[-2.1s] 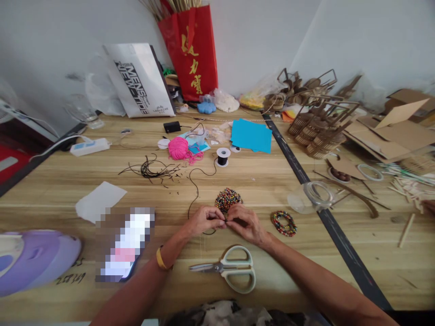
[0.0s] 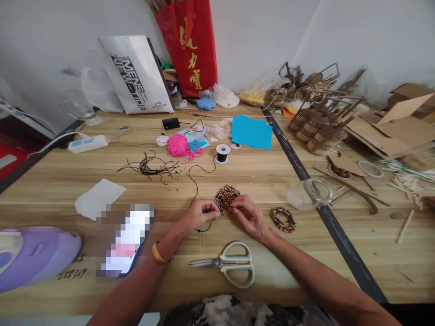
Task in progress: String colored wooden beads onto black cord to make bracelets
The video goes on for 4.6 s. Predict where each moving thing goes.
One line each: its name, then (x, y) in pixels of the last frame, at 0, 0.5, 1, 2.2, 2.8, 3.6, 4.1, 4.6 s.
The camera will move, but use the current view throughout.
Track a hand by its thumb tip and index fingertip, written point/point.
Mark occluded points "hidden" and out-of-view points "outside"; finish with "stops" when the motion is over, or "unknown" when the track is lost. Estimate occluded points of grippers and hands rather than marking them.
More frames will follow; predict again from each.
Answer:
left hand: (223, 216)/(218, 216) (215, 208)/(213, 211) (217, 209)/(216, 212) (212, 196)/(209, 199) (216, 200)/(214, 203) (215, 203)/(215, 205) stops
right hand: (235, 211)/(231, 209) (227, 216)/(226, 213) (228, 213)/(228, 214) (215, 212)/(214, 210) (222, 213)/(218, 207) (229, 215)/(230, 216) stops

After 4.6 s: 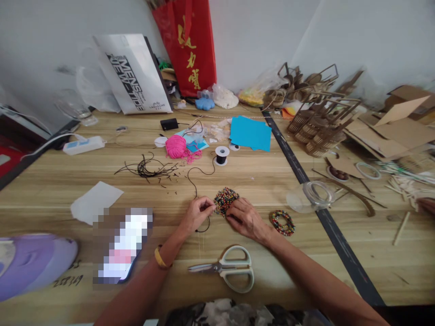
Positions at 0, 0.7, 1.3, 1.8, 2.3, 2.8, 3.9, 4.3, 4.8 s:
left hand: (217, 207)/(214, 210) (215, 206)/(212, 208) (224, 217)/(219, 217) stops

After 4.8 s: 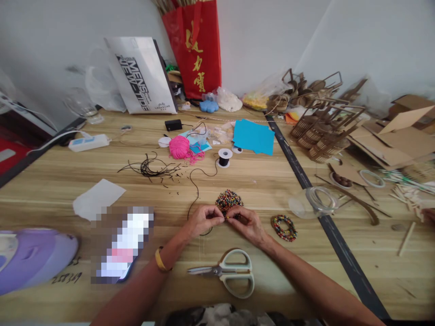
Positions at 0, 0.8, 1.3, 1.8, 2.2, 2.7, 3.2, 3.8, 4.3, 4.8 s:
right hand: (229, 220)/(227, 220) (228, 220)/(227, 219) (228, 221)/(227, 220) (228, 222)/(227, 222) (228, 222)/(226, 222) (227, 223)/(228, 223) (229, 225)/(227, 226) stops

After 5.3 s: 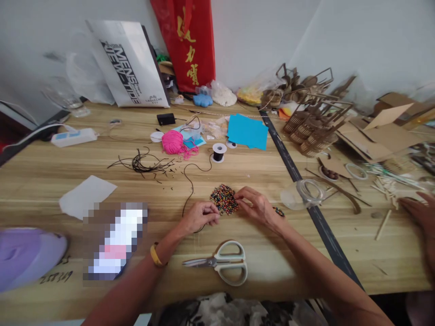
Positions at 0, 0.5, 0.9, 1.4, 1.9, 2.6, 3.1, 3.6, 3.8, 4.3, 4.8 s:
right hand: (239, 201)/(235, 201) (241, 210)/(237, 212) (239, 210)/(236, 211) (232, 217)/(231, 219) (227, 221)/(225, 222) stops

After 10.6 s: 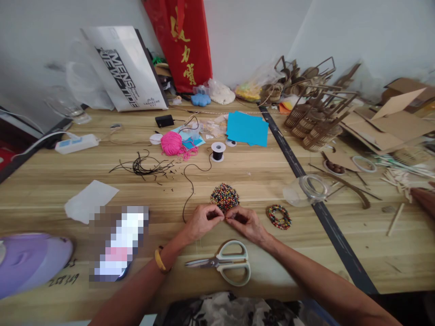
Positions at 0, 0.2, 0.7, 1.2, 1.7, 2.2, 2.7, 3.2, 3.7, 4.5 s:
black cord: (192, 191) (192, 191) (192, 191) (192, 191) (192, 191) (193, 191) (193, 192) (193, 192) (186, 208) (192, 192)
left hand: (223, 218)/(223, 221) (223, 219)/(223, 221) (223, 219)/(223, 221) (223, 219)/(223, 221) (224, 220)/(225, 221) (223, 221)/(224, 218) (223, 221)/(223, 222) (222, 220)/(223, 221) (196, 194)/(200, 199) (225, 224)/(222, 223)
right hand: (227, 220)/(226, 220) (227, 220)/(226, 220) (227, 221)/(226, 220) (227, 221)/(226, 221) (227, 221)/(227, 221) (226, 221)/(227, 221) (227, 220)/(226, 221) (227, 222)/(227, 223) (216, 227)/(213, 230) (226, 222)/(225, 225)

